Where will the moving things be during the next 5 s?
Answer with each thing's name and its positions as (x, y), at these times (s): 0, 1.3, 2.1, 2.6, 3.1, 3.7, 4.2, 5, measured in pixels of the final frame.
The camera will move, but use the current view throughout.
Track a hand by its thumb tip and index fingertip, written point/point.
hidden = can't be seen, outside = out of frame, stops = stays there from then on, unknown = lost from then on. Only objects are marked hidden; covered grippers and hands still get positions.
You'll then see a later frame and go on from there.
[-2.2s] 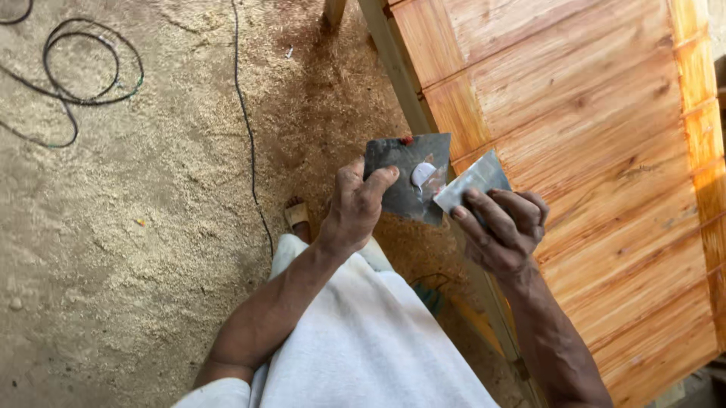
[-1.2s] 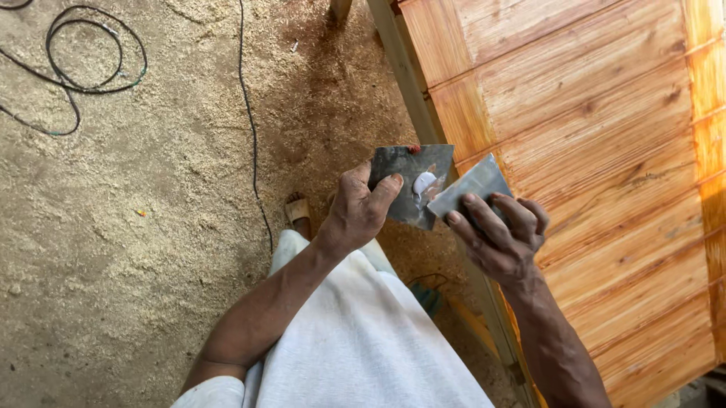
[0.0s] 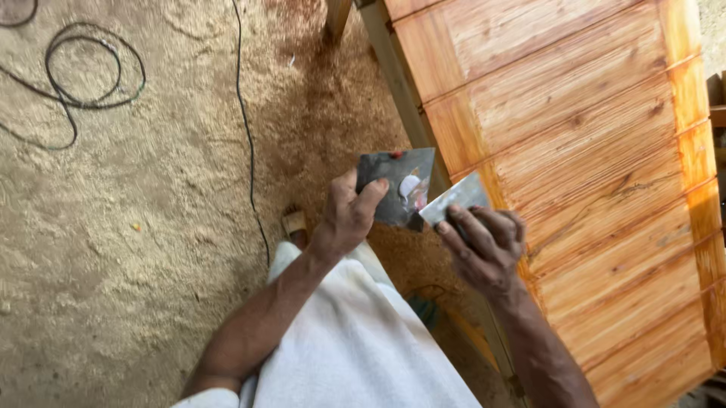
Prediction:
dark metal plate with putty blobs: (397, 187) (443, 120) (420, 45) outside outside outside outside outside
plain metal scraper blade: (457, 204) (463, 176) (521, 107) (496, 96) (503, 76) outside outside outside
left hand: (382, 183)/(397, 178) (423, 124)/(434, 115) (406, 39)/(414, 38) outside outside outside outside outside
right hand: (444, 230)/(439, 223) (474, 182)/(470, 169) (534, 105)/(533, 97) (509, 91)/(503, 87) (514, 68)/(512, 68) outside outside outside

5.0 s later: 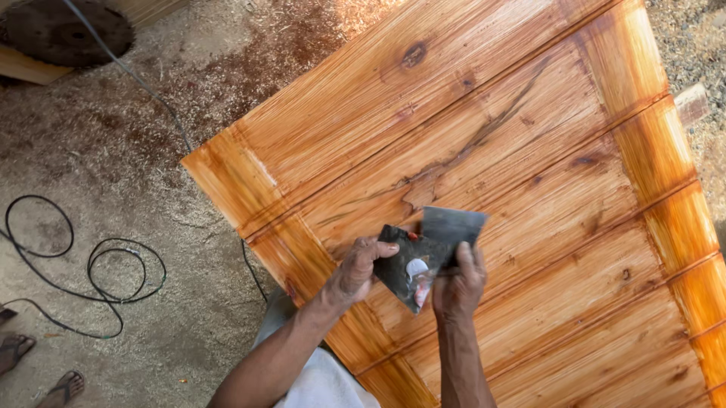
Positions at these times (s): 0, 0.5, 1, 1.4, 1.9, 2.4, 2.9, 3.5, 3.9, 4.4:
dark metal plate with putty blobs: (407, 266) (284, 199) (161, 284) (197, 279) (213, 271) (283, 250) (283, 274) (413, 321) (371, 369) (327, 346)
plain metal scraper blade: (453, 230) (309, 171) (195, 247) (228, 244) (245, 237) (306, 221) (307, 244) (443, 283) (522, 352) (406, 386)
left hand: (391, 246)/(411, 239) (263, 190)/(290, 176) (148, 234)/(182, 217) (173, 263)/(201, 245) (198, 250)/(226, 228) (257, 230)/(285, 216) (261, 259)/(284, 243) (390, 308)/(408, 295) (350, 363)/(364, 352) (315, 348)/(323, 337)
right hand: (465, 247)/(460, 238) (445, 70)/(491, 48) (344, 121)/(322, 92) (470, 16)/outside (377, 95)/(375, 61) (390, 110)/(391, 79) (424, 75)/(421, 46) (443, 301)/(441, 282) (531, 351)/(527, 336) (419, 392)/(406, 395)

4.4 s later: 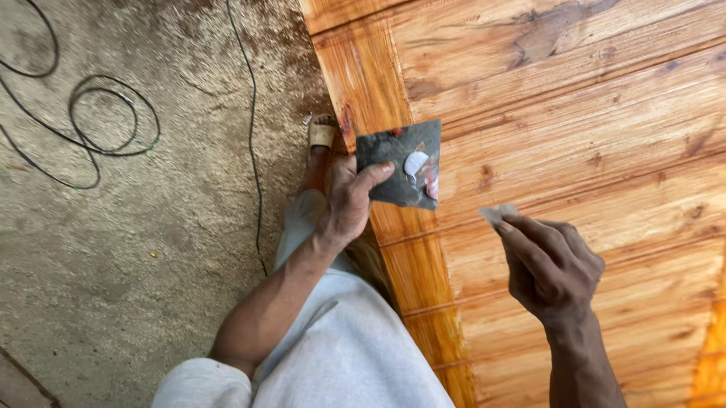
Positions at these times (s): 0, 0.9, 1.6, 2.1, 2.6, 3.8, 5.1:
dark metal plate with putty blobs: (400, 165) (435, 106) (439, 73) (465, 59) (472, 38) (441, 83) (430, 89)
plain metal scraper blade: (501, 215) (515, 120) (544, 124) (553, 81) (568, 90) outside outside
left hand: (387, 164)/(398, 155) (421, 103)/(426, 110) (425, 74)/(429, 81) (451, 63)/(451, 69) (457, 41)/(459, 43) (435, 83)/(429, 97) (419, 89)/(419, 101)
right hand: (511, 229)/(506, 219) (506, 145)/(482, 131) (531, 152)/(518, 141) (540, 117)/(522, 102) (553, 122)/(540, 107) outside outside

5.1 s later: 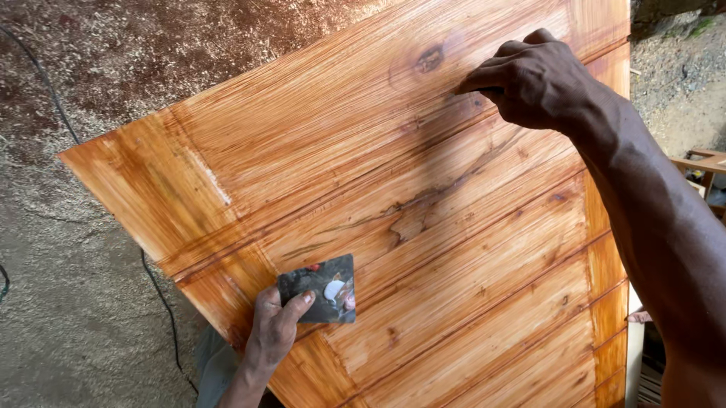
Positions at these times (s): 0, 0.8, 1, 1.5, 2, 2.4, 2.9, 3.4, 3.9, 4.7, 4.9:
dark metal plate with putty blobs: (319, 290) (315, 304) (314, 290) (359, 387) (386, 361) (380, 364) (379, 365) (379, 364) (386, 370) (408, 392) (419, 376)
plain metal scraper blade: (488, 88) (455, 132) (461, 301) outside (559, 297) (545, 275) (539, 283) (536, 286) (524, 347) outside outside
left hand: (307, 298)/(310, 303) (300, 307)/(311, 289) (300, 297)/(311, 280) (348, 384)/(357, 363) (375, 373)/(379, 353) (369, 373)/(371, 359) (370, 372)/(373, 361) (370, 370)/(373, 360) (377, 377)/(381, 360) (400, 396)/(402, 387) (412, 381)/(413, 373)
right hand: (473, 87)/(453, 88) (468, 130)/(440, 140) (469, 306)/(447, 298) outside/(426, 399) (555, 310)/(544, 302) (541, 291)/(531, 285) (537, 296)/(527, 289) (532, 298)/(525, 290) (521, 352)/(507, 342) outside outside

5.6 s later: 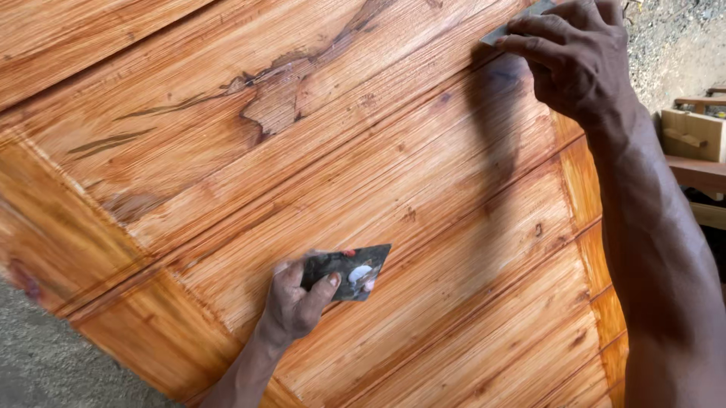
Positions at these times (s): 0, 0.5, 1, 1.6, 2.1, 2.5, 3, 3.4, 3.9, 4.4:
dark metal plate with putty blobs: (344, 273) (348, 278) (345, 278) (349, 277) (343, 277) (343, 278) (346, 270) (342, 276) (340, 280) (179, 323)
plain metal scraper blade: (516, 26) (509, 33) (521, 38) (482, 53) (443, 58) (437, 68) (406, 79) (398, 108) (451, 67) (282, 168)
left hand: (334, 280)/(347, 265) (336, 281)/(341, 262) (333, 282)/(344, 269) (336, 281)/(349, 265) (332, 279)/(346, 264) (334, 277)/(347, 263) (334, 280)/(347, 266) (332, 283)/(346, 268) (326, 284)/(345, 271) (157, 343)/(169, 301)
right hand: (528, 52)/(504, 54) (508, 51)/(493, 54) (521, 57)/(503, 59) (494, 54)/(478, 41) (448, 80)/(428, 71) (443, 93)/(420, 83) (408, 115)/(382, 103) (403, 144)/(374, 134) (458, 78)/(448, 62) (301, 176)/(298, 170)

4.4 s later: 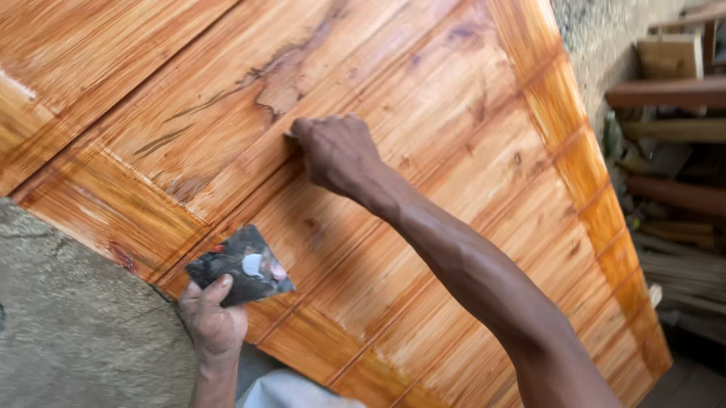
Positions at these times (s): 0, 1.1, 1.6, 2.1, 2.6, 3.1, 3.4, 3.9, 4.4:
dark metal plate with putty blobs: (240, 267) outside (469, 366) (390, 301) (387, 299) (387, 300) (388, 310) (388, 299) (396, 301)
plain metal scraper blade: (293, 135) outside (549, 354) (517, 138) (526, 142) (522, 136) (512, 150) (529, 152) (492, 147)
left hand: (229, 282)/(229, 253) outside (455, 379)/(458, 361) (386, 307)/(386, 300) (381, 307)/(383, 306) (383, 308)/(384, 307) (382, 310)/(381, 302) (383, 304)/(382, 298) (390, 310)/(390, 306)
right hand: (308, 138)/(305, 134) outside (558, 365)/(541, 363) (538, 142)/(521, 144) (534, 146)/(520, 148) (541, 138)/(528, 140) (534, 150)/(516, 150) (536, 162)/(521, 163) (500, 158)/(486, 160)

